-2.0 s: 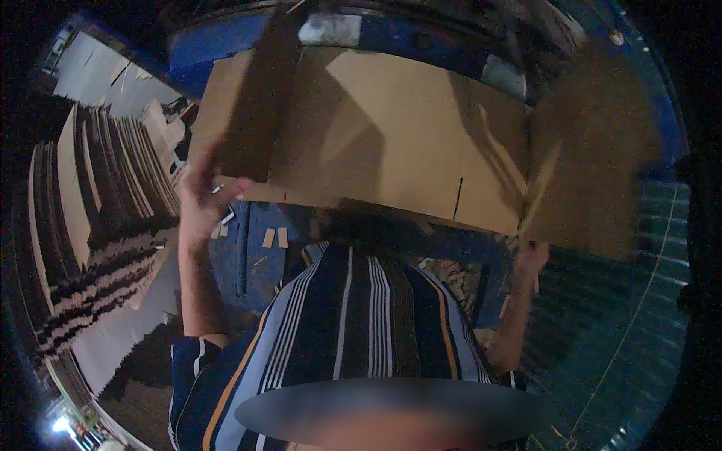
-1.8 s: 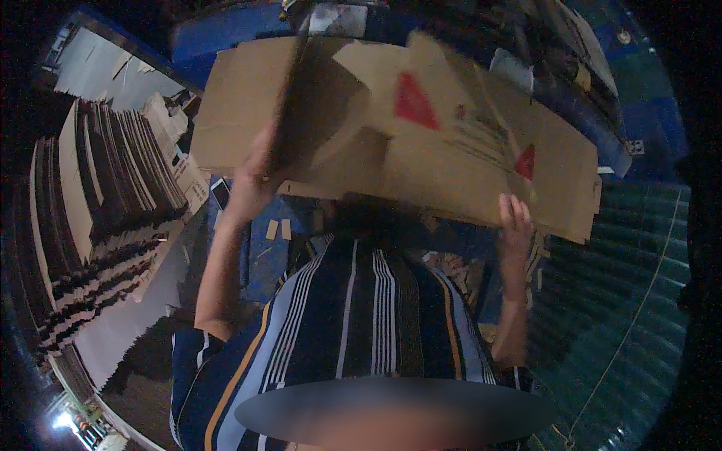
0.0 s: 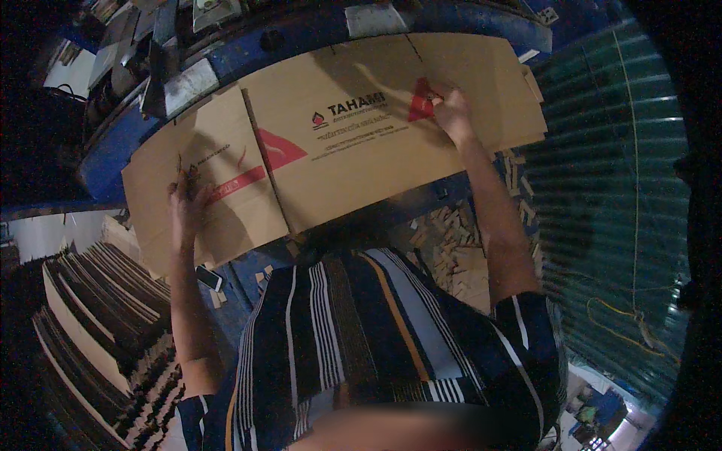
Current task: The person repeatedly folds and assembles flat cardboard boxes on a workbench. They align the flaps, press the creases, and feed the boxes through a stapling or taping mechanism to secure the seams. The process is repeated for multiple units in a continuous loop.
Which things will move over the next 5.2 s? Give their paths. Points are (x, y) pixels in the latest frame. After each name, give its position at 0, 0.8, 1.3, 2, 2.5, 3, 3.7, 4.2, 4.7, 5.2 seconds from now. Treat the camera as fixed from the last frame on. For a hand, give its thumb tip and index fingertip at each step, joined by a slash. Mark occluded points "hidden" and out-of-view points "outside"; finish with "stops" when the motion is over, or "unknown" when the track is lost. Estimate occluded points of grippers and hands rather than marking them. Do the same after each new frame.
printed cardboard box blank: (327, 141) (286, 153) (302, 150) (317, 146) (320, 150) (368, 134) (382, 136) (343, 147) (247, 190) (253, 193)
left hand: (207, 187)/(192, 171) (223, 255)/(193, 234) (190, 260)/(173, 244) (172, 259)/(167, 250) (191, 264)/(187, 257) (382, 115)/(386, 99) (385, 137)/(390, 128) (388, 204)/(404, 189) (158, 271)/(156, 281) (236, 242)/(237, 216)
right hand: (434, 96)/(432, 88) (407, 197)/(401, 151) (395, 203)/(395, 159) (388, 208)/(390, 173) (426, 184)/(429, 165) (494, 171)/(503, 159) (483, 174)/(492, 167) (457, 182)/(464, 169) (375, 191)/(351, 182) (382, 185)/(356, 174)

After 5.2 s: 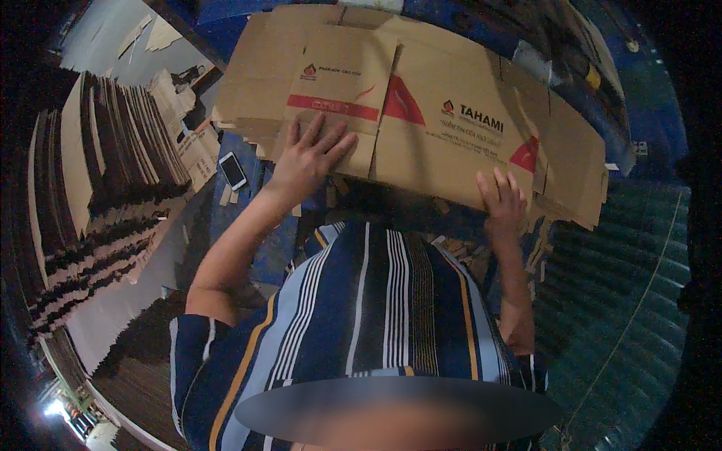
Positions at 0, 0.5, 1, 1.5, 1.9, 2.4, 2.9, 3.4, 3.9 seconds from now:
printed cardboard box blank: (406, 118) (492, 78) (492, 56) outside hidden hidden hidden hidden hidden
printed cardboard box blank: hidden (429, 156) (429, 156) (429, 156) (428, 157) (450, 164) (468, 82) outside hidden
left hand: (327, 156)/(351, 131) (374, 88)/(395, 60) (398, 62)/(416, 27) (274, 116)/(262, 95) (245, 179)/(225, 170) (290, 193)/(272, 159) (380, 88)/(403, 60) (424, 18)/outside (247, 172)/(229, 155)
right hand: (491, 197)/(480, 173) (533, 171)/(525, 142) (544, 143)/(538, 114) (566, 215)/(580, 202) (548, 284)/(559, 283) (531, 294)/(542, 286) (535, 191)/(537, 166) (562, 151)/(570, 133) (534, 278)/(558, 287)

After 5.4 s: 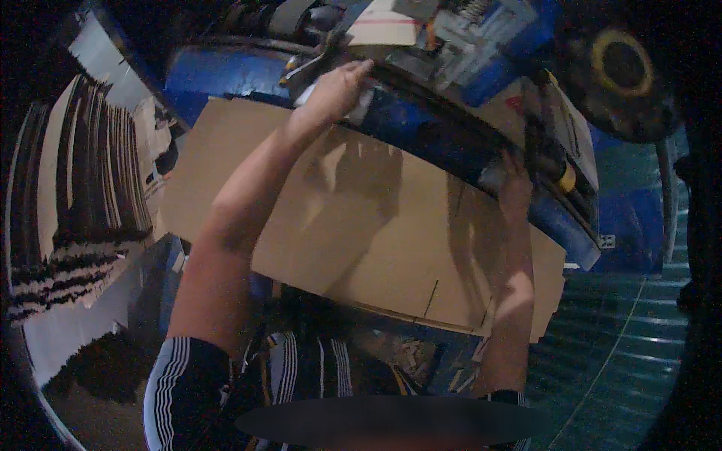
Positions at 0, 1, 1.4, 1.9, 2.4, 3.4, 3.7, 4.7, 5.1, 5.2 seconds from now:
printed cardboard box blank: (372, 220) (364, 213) (369, 213) (393, 232) (418, 142) hidden hidden hidden hidden hidden
printed cardboard box blank: hidden hidden hidden hidden (382, 247) (414, 249) (409, 261) (404, 257) (371, 235) (372, 236)
left hand: (351, 92)/(364, 67) (206, 227)/(176, 205) (225, 237)/(230, 219) (263, 244)/(273, 214) (329, 146)/(340, 109) (190, 203)/(178, 191) (181, 200)/(159, 185) (214, 249)/(213, 223) (280, 253)/(305, 227) (281, 253)/(304, 226)
right hand: (500, 184)/(499, 165) (499, 327)/(508, 323) (503, 329)/(505, 325) (455, 330)/(460, 310) (479, 235)/(478, 210) (496, 323)/(508, 326) (498, 321)/(509, 318) (475, 333)/(489, 325) (453, 320)/(442, 291) (453, 322)/(443, 292)

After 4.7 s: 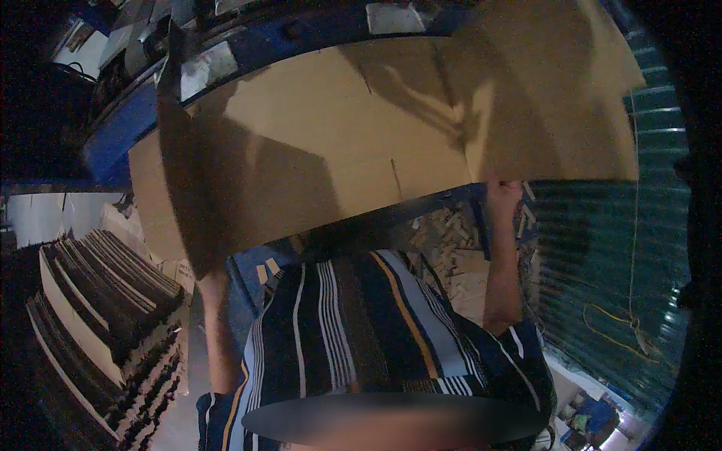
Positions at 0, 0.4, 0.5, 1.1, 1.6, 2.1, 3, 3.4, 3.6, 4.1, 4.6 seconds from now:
printed cardboard box blank: (350, 135) (308, 139) (308, 138) (298, 70) outside hidden hidden hidden hidden hidden hidden
printed cardboard box blank: hidden hidden hidden (327, 178) (327, 178) (308, 170) (319, 138) (301, 54) (280, 31) hidden hidden
printed cardboard box blank: hidden hidden hidden hidden hidden hidden (300, 172) (300, 172) (300, 172) (275, 192) (313, 194)
left hand: (214, 253)/(198, 234) (261, 213)/(260, 177) (261, 213)/(259, 177) (238, 142)/(230, 111) (210, 141)/(195, 120) (195, 250)/(177, 250) (237, 213)/(231, 186) (230, 115)/(231, 87) (225, 70)/(227, 43) (191, 253)/(171, 252) (189, 253)/(170, 252)
right hand: (486, 170)/(493, 154) (455, 169)/(423, 147) (456, 170)/(424, 147) (420, 104)/(401, 80) (448, 96)/(453, 79) (512, 175)/(524, 172) (436, 165)/(408, 148) (413, 85)/(387, 65) (397, 41)/(376, 24) (489, 162)/(502, 149) (514, 197)/(518, 188)

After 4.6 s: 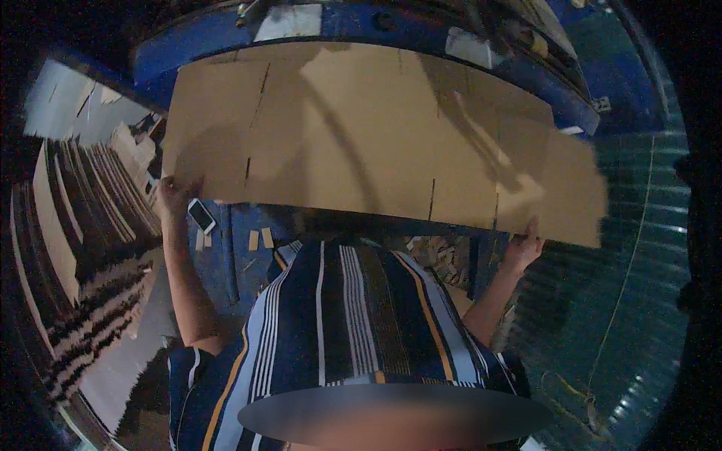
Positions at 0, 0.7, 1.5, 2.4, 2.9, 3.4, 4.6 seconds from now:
printed cardboard box blank: (378, 135) (383, 126) (424, 53) hidden hidden hidden hidden
printed cardboard box blank: hidden hidden (372, 146) (372, 146) (369, 144) (377, 138) (376, 132)
left hand: (199, 178)/(179, 173) (307, 173)/(325, 144) (301, 104)/(318, 79) unknown
right hand: (528, 225)/(533, 219) (465, 185)/(449, 164) (472, 137)/(456, 115) (481, 121)/(487, 103) (507, 195)/(521, 189) (533, 197)/(536, 199) (527, 204)/(532, 199)

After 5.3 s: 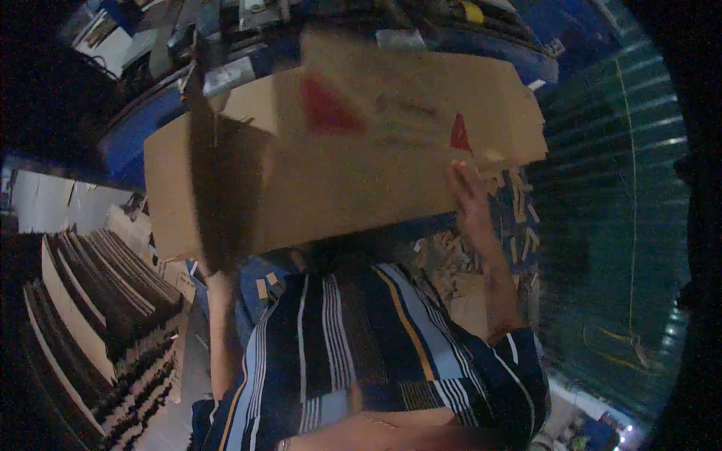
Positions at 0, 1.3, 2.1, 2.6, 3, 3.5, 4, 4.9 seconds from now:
printed cardboard box blank: hidden (352, 133) (370, 133) (346, 130) (355, 139) (316, 114) (307, 63) hidden
printed cardboard box blank: hidden hidden hidden hidden hidden (321, 196) (321, 196) (285, 207)
left hand: (225, 242)/(211, 221) (218, 110)/(219, 87) (150, 226)/(148, 233) (141, 230)/(129, 220) (179, 235)/(159, 219) (242, 179)/(246, 151) (249, 107)/(243, 80) (192, 264)/(165, 264)
right hand: (460, 196)/(454, 174) (445, 82)/(439, 66) (535, 137)/(541, 140) (558, 138)/(553, 133) (504, 157)/(510, 149) (426, 152)/(398, 132) (407, 88)/(394, 72) (500, 211)/(507, 214)

